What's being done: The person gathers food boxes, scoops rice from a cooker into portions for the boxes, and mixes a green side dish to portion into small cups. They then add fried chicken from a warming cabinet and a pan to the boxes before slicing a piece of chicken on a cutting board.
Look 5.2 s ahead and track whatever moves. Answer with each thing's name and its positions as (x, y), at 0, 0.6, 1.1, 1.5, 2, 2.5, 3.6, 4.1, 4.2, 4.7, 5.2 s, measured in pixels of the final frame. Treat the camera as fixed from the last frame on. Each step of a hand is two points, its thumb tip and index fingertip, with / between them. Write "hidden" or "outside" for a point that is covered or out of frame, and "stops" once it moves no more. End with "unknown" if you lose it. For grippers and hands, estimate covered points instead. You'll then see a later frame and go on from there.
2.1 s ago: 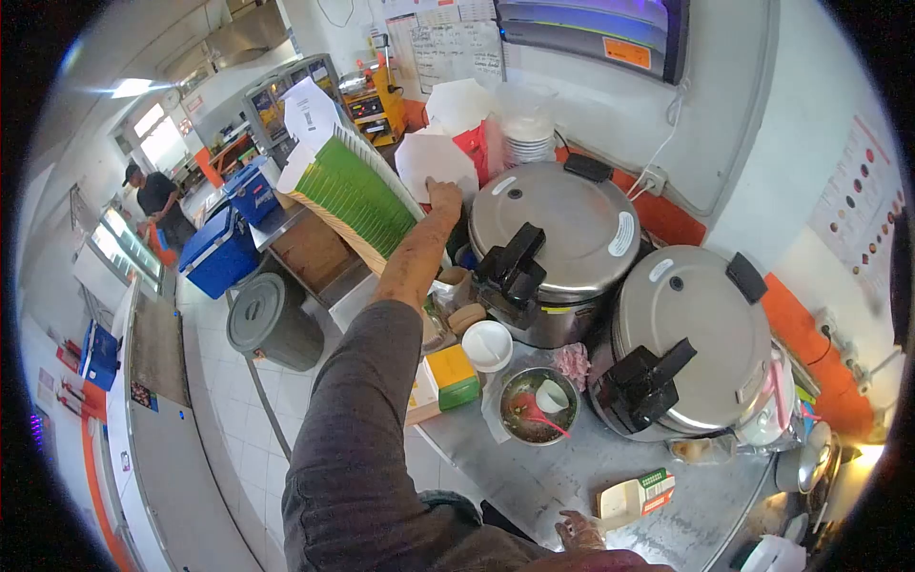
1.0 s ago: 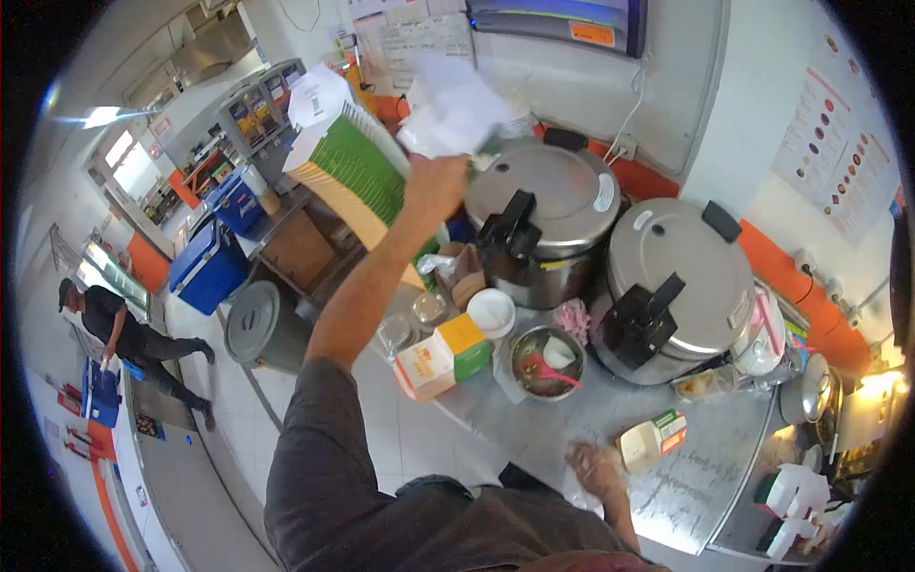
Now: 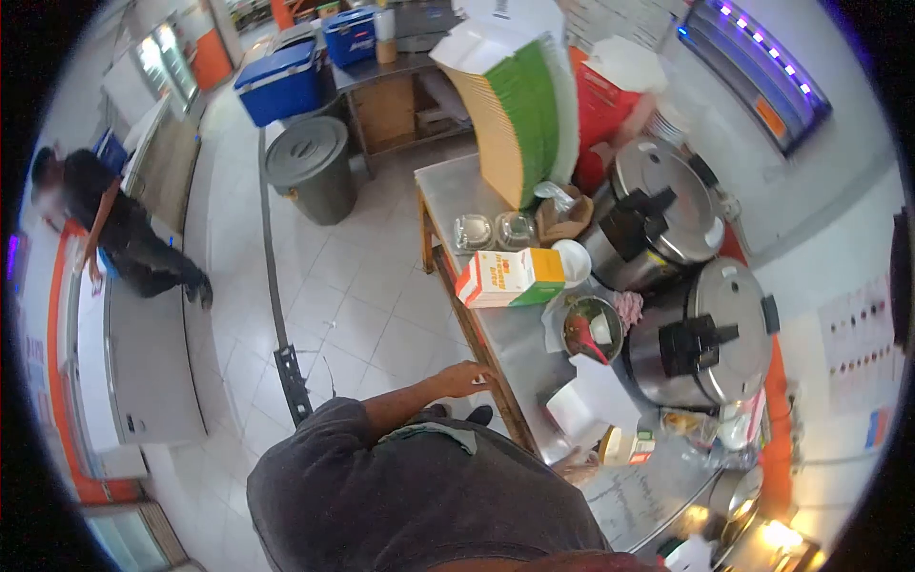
tall stack of green, yellow and orange boxes: (515, 114) (519, 97) (550, 113) (557, 161) (528, 168) (521, 161) (540, 91) (538, 96) (538, 96) (596, 128) (596, 128)
short stack of dark green boxes: hidden (435, 83) (486, 92) (514, 96) (545, 139) (544, 134) hidden (586, 136) stops
left hand: (489, 392)/(493, 379) (492, 99)/(469, 63) (489, 93)/(474, 88) (517, 105)/(524, 103) (552, 147)/(557, 154) (515, 125)/(525, 133) (510, 130)/(511, 115) (505, 123)/(499, 112) (504, 123)/(494, 114) (638, 247)/(645, 227) (706, 338)/(722, 318)
right hand: (578, 445)/(592, 450) (498, 131)/(557, 115) (544, 126)/(578, 119) (533, 164)/(562, 171) (502, 168)/(523, 183) (503, 162)/(524, 182) (420, 269)/(444, 281) (530, 414)/(544, 422) (543, 455)/(555, 462) (584, 550)/(590, 549) (588, 563)/(591, 560)

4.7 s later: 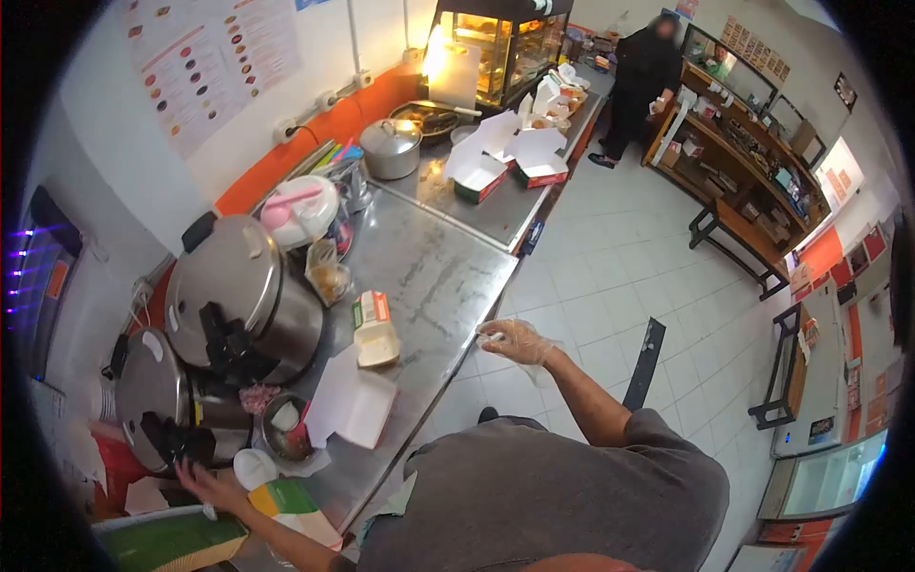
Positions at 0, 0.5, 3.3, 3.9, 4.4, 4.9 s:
rice cooker lid with black handle: (224, 290) (224, 290) (173, 215) (161, 223) (163, 218) (164, 214)
wrapped white rice ball: hidden hidden (219, 342) (439, 154) hidden hidden
left hand: (192, 473)/(176, 466) (218, 364)/(197, 346) (114, 174)/(117, 164) (99, 168)/(104, 165) unknown
right hand: (485, 348)/(484, 332) (499, 327)/(498, 316) (211, 339)/(216, 326) (432, 157)/(445, 148) unknown

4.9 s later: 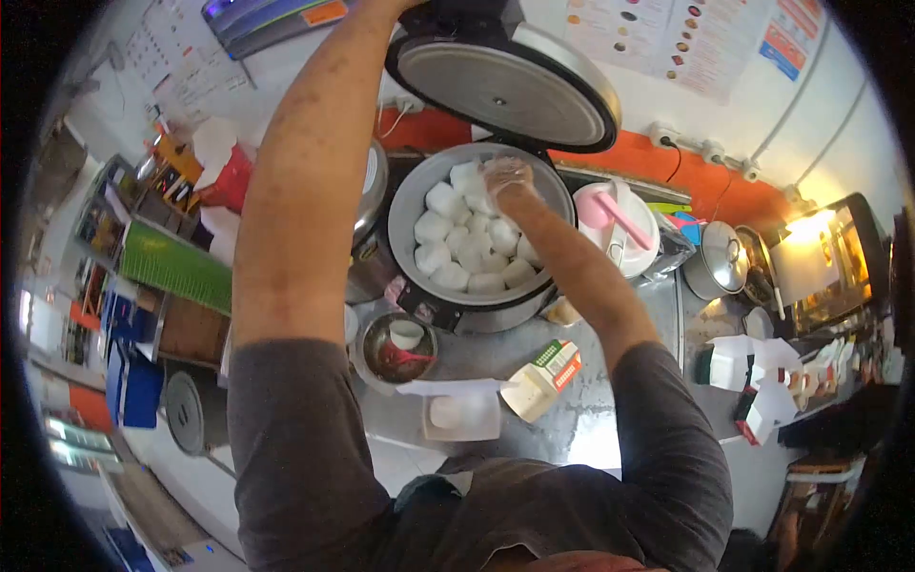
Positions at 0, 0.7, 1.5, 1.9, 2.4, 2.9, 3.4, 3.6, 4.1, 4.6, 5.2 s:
green takeout box with white interior: (460, 412) (460, 412) (460, 412) (460, 412) (460, 412) (460, 412) (458, 414) (467, 431) (582, 450) (707, 394) (772, 400)
rice cooker lid with black handle: (500, 83) (478, 75) (479, 76) (490, 90) (504, 110) (491, 215) stops
wrapped white rice ball: (446, 413) (446, 413) (446, 413) (446, 413) (446, 413) (446, 413) (450, 415) (460, 430) (603, 425) (706, 405) (751, 404)
wrapped white rice ball: (489, 189) (756, 400) hidden hidden hidden hidden hidden hidden (746, 402) stops
wrapped white rice ball: hidden hidden hidden hidden (443, 200) (707, 406) (756, 360) (741, 359) (752, 366) stops
right hand: (486, 180)/(482, 165) (769, 397)/(772, 395) (748, 388)/(756, 383) unknown

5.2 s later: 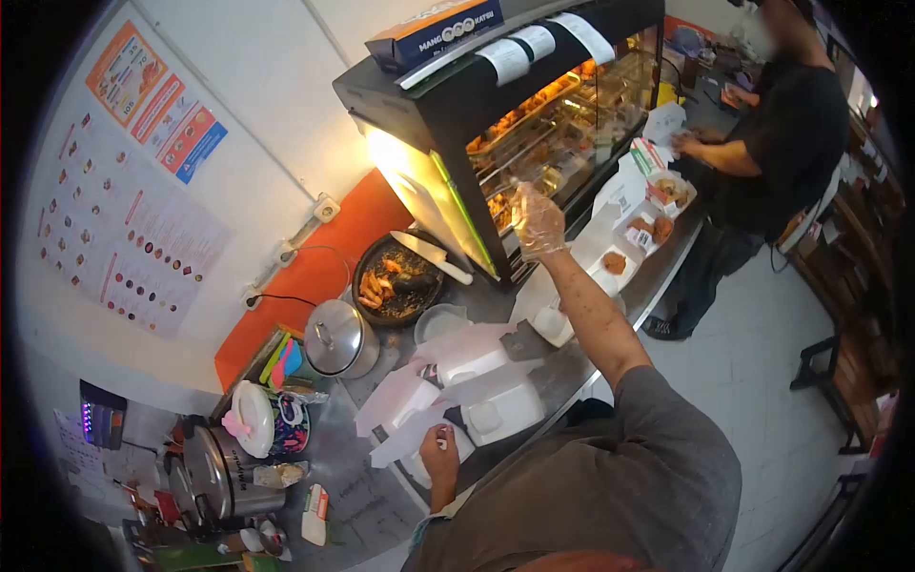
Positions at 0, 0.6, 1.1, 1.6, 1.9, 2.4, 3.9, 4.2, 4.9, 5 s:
green takeout box with white interior: (426, 450) (445, 431) (445, 431) (434, 447) (421, 453) (421, 453) (458, 451) (467, 445) stops
dark-sided takeout box with white interior: (499, 405) (498, 402) (502, 400) (498, 406) (497, 404) (510, 409) (527, 394) stops
wrapped white rice ball: (428, 456) (442, 438) (442, 438) (430, 459) (420, 462) (420, 462) hidden (454, 457) (463, 452) (464, 451)
wrapped white rice ball: (485, 416) (491, 407) (487, 412) (483, 416) (480, 418) (493, 423) hidden (511, 407) stops
sliding glass cabinet door: (536, 179) (623, 87) (615, 96) stops
fried chicken piece: hidden hidden hidden hidden (520, 191) (479, 365) hidden (489, 362) stops
left hand: (450, 427)/(447, 428) (523, 347)/(519, 346) (518, 388)/(512, 388) (461, 443)/(445, 444) (474, 422)/(451, 427) (485, 437)/(475, 432) (476, 423)/(451, 416) (473, 464)/(447, 470) (487, 443)/(463, 451) (487, 449)/(464, 457)
right hand: (521, 204)/(523, 188) (596, 119)/(598, 116) (511, 198)/(515, 179) (491, 204)/(504, 192) (511, 186)/(515, 168) (480, 359)/(468, 354) (435, 405)/(429, 402) (477, 266)/(475, 259) (531, 153)/(543, 140) (534, 158)/(539, 144)

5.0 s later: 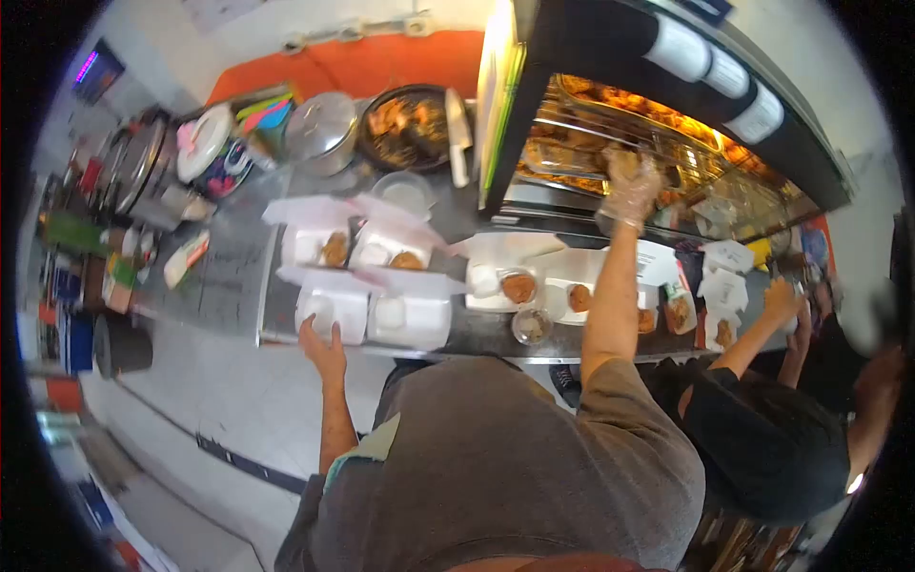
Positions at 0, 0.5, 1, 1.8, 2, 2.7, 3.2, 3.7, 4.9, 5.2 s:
red takeout box with white interior: (315, 240) (315, 240) (315, 240) (315, 240) (315, 240) (315, 240) (348, 247) hidden (356, 244) (356, 244)
dark-sided takeout box with white interior: (410, 315) (410, 315) (410, 315) (410, 315) (410, 315) (410, 315) (417, 317) (408, 316) (463, 324) (463, 324)
wrapped white rice ball: (305, 247) (305, 247) (305, 247) (305, 247) (305, 247) (305, 247) (338, 256) hidden (344, 255) (344, 255)
fried chicken piece: (335, 249) (335, 249) (335, 249) (335, 249) (335, 249) (335, 249) (371, 259) hidden (376, 256) (376, 256)
fried chicken piece: (623, 164) (361, 299) (348, 311) stops
fried chicken piece: hidden hidden hidden hidden hidden (421, 314) (435, 321) (424, 319) (473, 328) (473, 328)
left hand: (336, 326)/(313, 315) (299, 315)/(290, 305) (299, 314)/(299, 301) (310, 318)/(298, 308) (310, 315)/(298, 305) (269, 273)/(272, 272) (311, 235)/(313, 247) (578, 108)/(614, 66) (396, 319)/(386, 304) (315, 304)/(295, 296)
right hand: (614, 156)/(633, 152) (359, 306)/(355, 282) (474, 211)/(478, 208) (649, 157)/(662, 160) (662, 159)/(669, 157) (415, 316)/(425, 307) (453, 326)/(462, 316) (453, 330)/(461, 320) (683, 204)/(707, 202) (665, 201)/(687, 186)

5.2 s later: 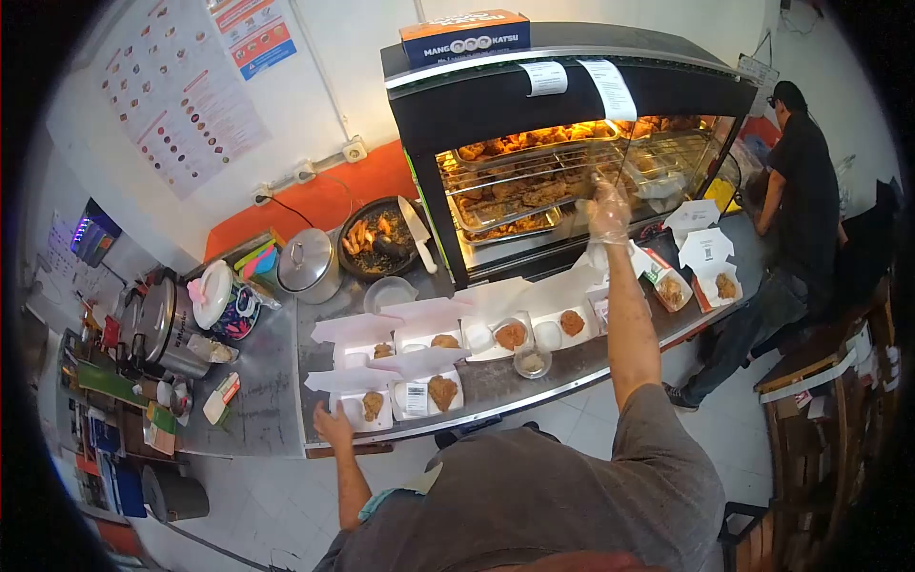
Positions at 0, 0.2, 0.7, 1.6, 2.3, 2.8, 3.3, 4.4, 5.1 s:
green takeout box with white interior: (360, 406) (360, 405) (400, 397) (404, 397) (404, 397) (404, 397) (404, 397) (403, 395) (422, 388)
red takeout box with white interior: (363, 345) (363, 345) (363, 345) (370, 343) (379, 345) (391, 341) (405, 340) (414, 335) (414, 335)
wrapped white rice ball: (350, 410) (349, 412) (389, 404) (392, 403) (392, 403) (392, 403) (392, 403) (390, 401) (410, 395)
wrapped white rice ball: (357, 359) (357, 359) (357, 359) (368, 357) (372, 354) (385, 352) (397, 351) (404, 345) (404, 345)
sliding glass cabinet door: (640, 172) (596, 184) (535, 194) (518, 197) stops
fried chicken piece: (383, 350) (383, 350) (383, 350) (396, 351) (401, 350) (413, 348) (424, 344) (432, 338) (432, 338)
fried chicken piece: (372, 405) (372, 405) (411, 396) (414, 395) (414, 395) (414, 395) (414, 395) (412, 394) (432, 386)
left hand: (343, 403)/(325, 402) (330, 394)/(327, 397) (371, 388)/(366, 394) (332, 329)/(351, 353) (333, 345)/(355, 358) (344, 335)/(363, 357) (374, 325)/(381, 350) (349, 384)/(372, 394) (374, 385)/(385, 390)
right hand: (584, 202)/(596, 179) (544, 213)/(551, 193) (458, 247)/(467, 219) (511, 423)/(521, 411) (529, 403)/(533, 406) (533, 396)/(534, 399) (554, 383)/(557, 384) (532, 393)/(538, 393) (563, 386)/(568, 378)

